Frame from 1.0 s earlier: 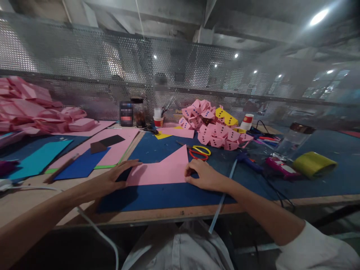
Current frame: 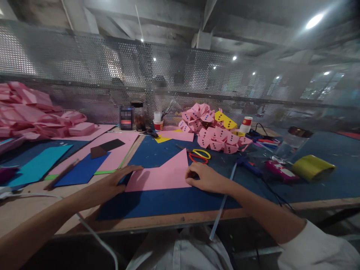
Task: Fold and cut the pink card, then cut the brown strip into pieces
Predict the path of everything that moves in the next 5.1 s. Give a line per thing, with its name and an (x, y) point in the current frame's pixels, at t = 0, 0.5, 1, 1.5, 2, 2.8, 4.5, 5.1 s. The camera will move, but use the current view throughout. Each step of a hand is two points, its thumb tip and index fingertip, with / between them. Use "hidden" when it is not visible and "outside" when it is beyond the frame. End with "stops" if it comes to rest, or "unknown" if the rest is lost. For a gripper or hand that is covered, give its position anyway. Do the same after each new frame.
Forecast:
folded pink card: (164, 176) (164, 178) (168, 177) (166, 178) (161, 183) (161, 162) (170, 186) (173, 188)
left hand: (127, 185)/(141, 168) (165, 162)/(166, 159) (169, 163)/(170, 161) (169, 162)/(171, 158) (168, 166)/(169, 157) (157, 153)/(162, 143) unknown
right hand: (189, 180)/(187, 179) (181, 178)/(179, 168) (180, 180)/(178, 168) (180, 178)/(177, 167) (181, 171)/(177, 169) (186, 164)/(180, 164) (188, 157)/(185, 157) (188, 159)/(186, 160)

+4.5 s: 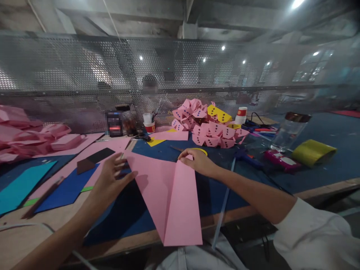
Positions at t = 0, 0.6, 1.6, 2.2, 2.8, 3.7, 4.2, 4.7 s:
right hand: (183, 158)/(179, 159) (183, 161)/(181, 163) (186, 164)/(183, 166) (189, 166)/(184, 167) (189, 164)/(184, 165) (190, 166)/(185, 167) (190, 164)/(185, 165) (187, 167)/(184, 168)

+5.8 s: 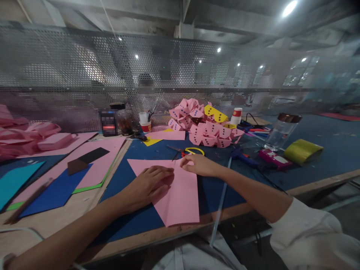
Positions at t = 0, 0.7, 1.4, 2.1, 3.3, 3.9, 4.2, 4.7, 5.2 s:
folded pink card: (166, 193) (165, 192) (163, 188) (162, 187) (162, 185) (160, 183) (158, 179) stops
left hand: (169, 186)/(177, 174) (169, 187)/(177, 175) (166, 185)/(173, 173) (165, 185)/(174, 174) (167, 186)/(174, 181) stops
right hand: (185, 166)/(181, 167) (187, 171)/(182, 172) (185, 171)/(181, 170) (186, 170)/(182, 170) (186, 177)/(181, 176) (189, 178)/(183, 179) (185, 174)/(181, 173) (186, 177)/(182, 176) (185, 173)/(182, 172)

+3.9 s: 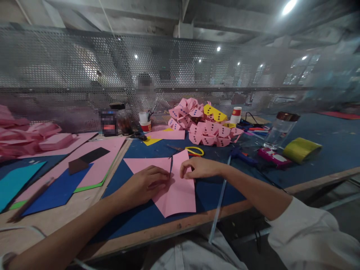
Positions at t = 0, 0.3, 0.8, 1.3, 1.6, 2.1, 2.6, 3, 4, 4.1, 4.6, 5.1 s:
folded pink card: (160, 182) (158, 178) (157, 177) (157, 175) (157, 175) stops
left hand: (165, 184)/(173, 181) (163, 183)/(171, 178) (166, 183)/(170, 179) (165, 184)/(172, 179) (165, 184)/(171, 180) (165, 184)/(170, 181) (165, 188)/(170, 171) (164, 188)/(170, 171) (166, 188)/(169, 169) (166, 189)/(169, 169) (166, 190)/(169, 170) (167, 192)/(170, 170)

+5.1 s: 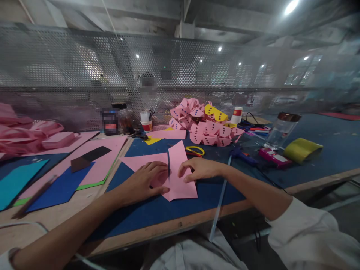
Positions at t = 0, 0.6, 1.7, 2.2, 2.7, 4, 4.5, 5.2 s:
folded pink card: (157, 171) (157, 171) (156, 171) (156, 171) (156, 170) (155, 171) (152, 168) (149, 169)
pink rectangular card strip: hidden hidden hidden (182, 170) (182, 170) (183, 168) (184, 159) (166, 113)
left hand: (168, 190)/(171, 169) (168, 193)/(171, 169) (167, 194)/(171, 169) (168, 194)/(171, 169) (167, 195)/(170, 169) (167, 196)/(170, 170) (167, 197)/(170, 169) (166, 200)/(169, 172)
right hand: (187, 182)/(180, 177) (186, 182)/(180, 178) (188, 185)/(180, 179) (189, 186)/(180, 181) (189, 186)/(181, 181) (191, 187)/(182, 182) (187, 161)/(184, 161) (158, 122)/(155, 119)

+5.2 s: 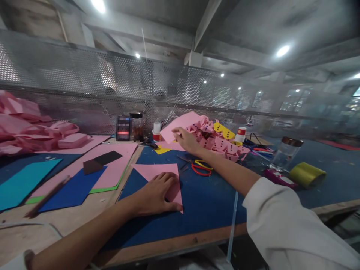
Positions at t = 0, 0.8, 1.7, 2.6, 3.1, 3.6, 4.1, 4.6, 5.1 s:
pink rectangular card strip: (180, 127) (165, 147) (175, 146) stops
left hand: (182, 212)/(182, 183) (181, 210)/(182, 184) (181, 203)/(181, 179) (160, 176)/(161, 171) (157, 173)/(159, 170) (157, 174)/(159, 172) (161, 174)/(163, 169) stops
right hand: (176, 134)/(172, 131) (170, 147)/(168, 143) (179, 153)/(178, 151) (197, 166)/(196, 162) (197, 165)/(196, 161) (189, 170)/(189, 170) (194, 162)/(194, 162) (190, 164)/(191, 164) (175, 185)/(173, 173)

